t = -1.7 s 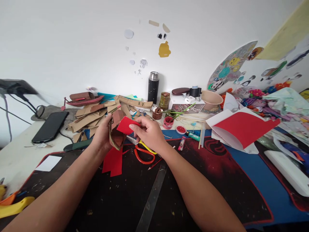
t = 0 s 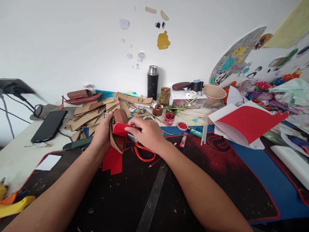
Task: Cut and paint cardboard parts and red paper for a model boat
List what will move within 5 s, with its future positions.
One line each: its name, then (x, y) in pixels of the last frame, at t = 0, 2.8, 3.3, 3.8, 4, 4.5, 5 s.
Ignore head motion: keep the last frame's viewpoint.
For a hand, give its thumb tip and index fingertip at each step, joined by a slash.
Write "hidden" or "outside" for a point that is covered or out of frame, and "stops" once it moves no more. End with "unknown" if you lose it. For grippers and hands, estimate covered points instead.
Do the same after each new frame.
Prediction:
brown cardboard model boat: hidden (126, 132) (98, 133) stops
small red corrugated paper piece: (121, 130) (127, 124) (126, 130) (116, 117) (112, 114) (107, 111) (105, 108)
scissors with orange and yellow handles: (142, 150) (142, 150) (142, 150) (142, 150) (142, 150) (139, 151) (149, 161)
right hand: (125, 127)/(128, 128) (127, 125)/(134, 131) (126, 131)/(138, 136) (137, 119)/(139, 124) (138, 130)/(140, 132) (146, 153)/(145, 147) (152, 162)/(151, 156)

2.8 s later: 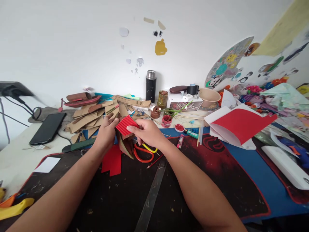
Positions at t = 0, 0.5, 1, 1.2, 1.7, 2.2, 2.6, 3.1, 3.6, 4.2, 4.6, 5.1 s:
brown cardboard model boat: (125, 134) (91, 137) stops
small red corrugated paper piece: (127, 126) (126, 132) (116, 120) (112, 117) (107, 114) (105, 111) (107, 111) (108, 110) (96, 106) (100, 108) (105, 111) (111, 115)
scissors with orange and yellow handles: (142, 150) (142, 150) (142, 150) (142, 150) (139, 152) (149, 161) (138, 176) (128, 187) (117, 126) (124, 142) stops
left hand: (121, 117)/(117, 113) (129, 120)/(124, 124) (117, 113)/(112, 115) (109, 109)/(105, 114) (104, 108)/(100, 113) (101, 106)/(99, 110) (104, 109)/(102, 111) (106, 110)/(104, 110) (92, 105)/(91, 109) (95, 106)/(93, 109) (101, 107)/(99, 110) (107, 109)/(103, 114)
right hand: (127, 127)/(133, 133) (125, 133)/(137, 137) (135, 121)/(138, 126) (137, 132)/(139, 134) (145, 154)/(143, 148) (151, 163)/(149, 157) (134, 182)/(142, 172) (127, 220)/(132, 191) (130, 118)/(124, 128) (116, 145)/(119, 141) (113, 150)/(121, 142) (114, 147)/(120, 142)

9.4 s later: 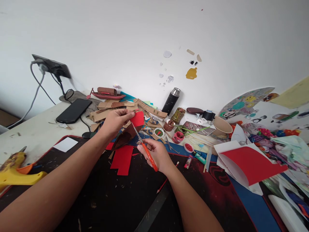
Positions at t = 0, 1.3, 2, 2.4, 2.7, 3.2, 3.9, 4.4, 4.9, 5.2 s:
scissors with orange and yellow handles: (144, 147) (144, 148) (142, 153) (142, 152) (143, 149) stops
right hand: (134, 147)/(136, 148) (133, 150)/(136, 149) (132, 163)/(132, 151) (131, 157)/(132, 153) (133, 153)/(134, 150) (133, 153)/(135, 148) (134, 151)/(136, 147) (133, 152)/(136, 147) (134, 150)/(136, 148) (133, 149)/(136, 148)

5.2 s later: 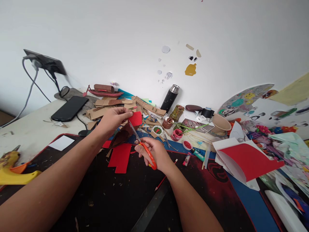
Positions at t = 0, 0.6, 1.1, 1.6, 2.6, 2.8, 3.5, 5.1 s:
brown cardboard model boat: (125, 133) (125, 133) (125, 133) (125, 133) (125, 133) (125, 133) (125, 133) (131, 128)
small red corrugated paper piece: (136, 119) (136, 121) (137, 121) (137, 122) (133, 116) (131, 113) (135, 120) (150, 125)
scissors with orange and yellow handles: (142, 146) (142, 146) (142, 146) (143, 146) (141, 149) (146, 144) (149, 172) (154, 172)
left hand: (135, 114)/(130, 117) (136, 116)/(131, 118) (137, 116)/(132, 119) (137, 118)/(133, 119) (133, 112)/(128, 115) (129, 109)/(125, 111) (138, 114)/(130, 118) (138, 123)/(134, 117)
right hand: (131, 147)/(134, 146) (130, 147)/(135, 148) (131, 146)/(137, 149) (131, 146)/(137, 150) (128, 151)/(135, 152) (135, 145)/(141, 145) (148, 172)/(149, 165) (155, 123)/(155, 128)

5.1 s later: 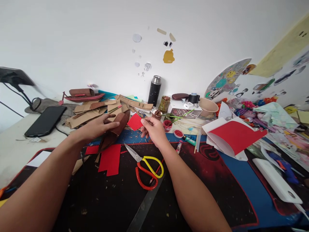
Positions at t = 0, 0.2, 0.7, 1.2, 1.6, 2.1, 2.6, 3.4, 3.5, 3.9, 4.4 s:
brown cardboard model boat: (115, 129) (115, 121) (121, 125) (125, 131) stops
small red corrugated paper piece: (135, 122) (140, 117) (136, 119) (127, 128) (125, 131) (126, 132) (126, 133) (125, 134) (125, 134) stops
left hand: (121, 122)/(119, 116) (115, 113)/(115, 114) (125, 115)/(122, 117) (128, 118)/(125, 120) (129, 119)/(128, 119) (130, 120)/(127, 118) (131, 120)/(125, 117) (130, 121)/(123, 116) (131, 120)/(123, 115) (132, 121)/(124, 115) (132, 123)/(122, 115)
right hand: (139, 118)/(141, 123) (146, 114)/(146, 120) (142, 115)/(142, 120) (132, 126)/(131, 128) (129, 128)/(129, 130) (130, 129)/(130, 131) (130, 130)/(130, 132) (128, 132)/(129, 133) (127, 133)/(129, 134) (127, 136)/(129, 137) (128, 137)/(131, 139)

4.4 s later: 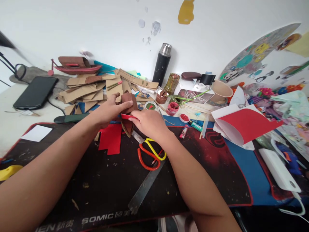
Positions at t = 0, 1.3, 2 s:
small red corrugated paper piece: (127, 117) (129, 110) (117, 90)
right hand: (129, 117)/(132, 120) (132, 111)/(136, 117) (134, 115)/(135, 115)

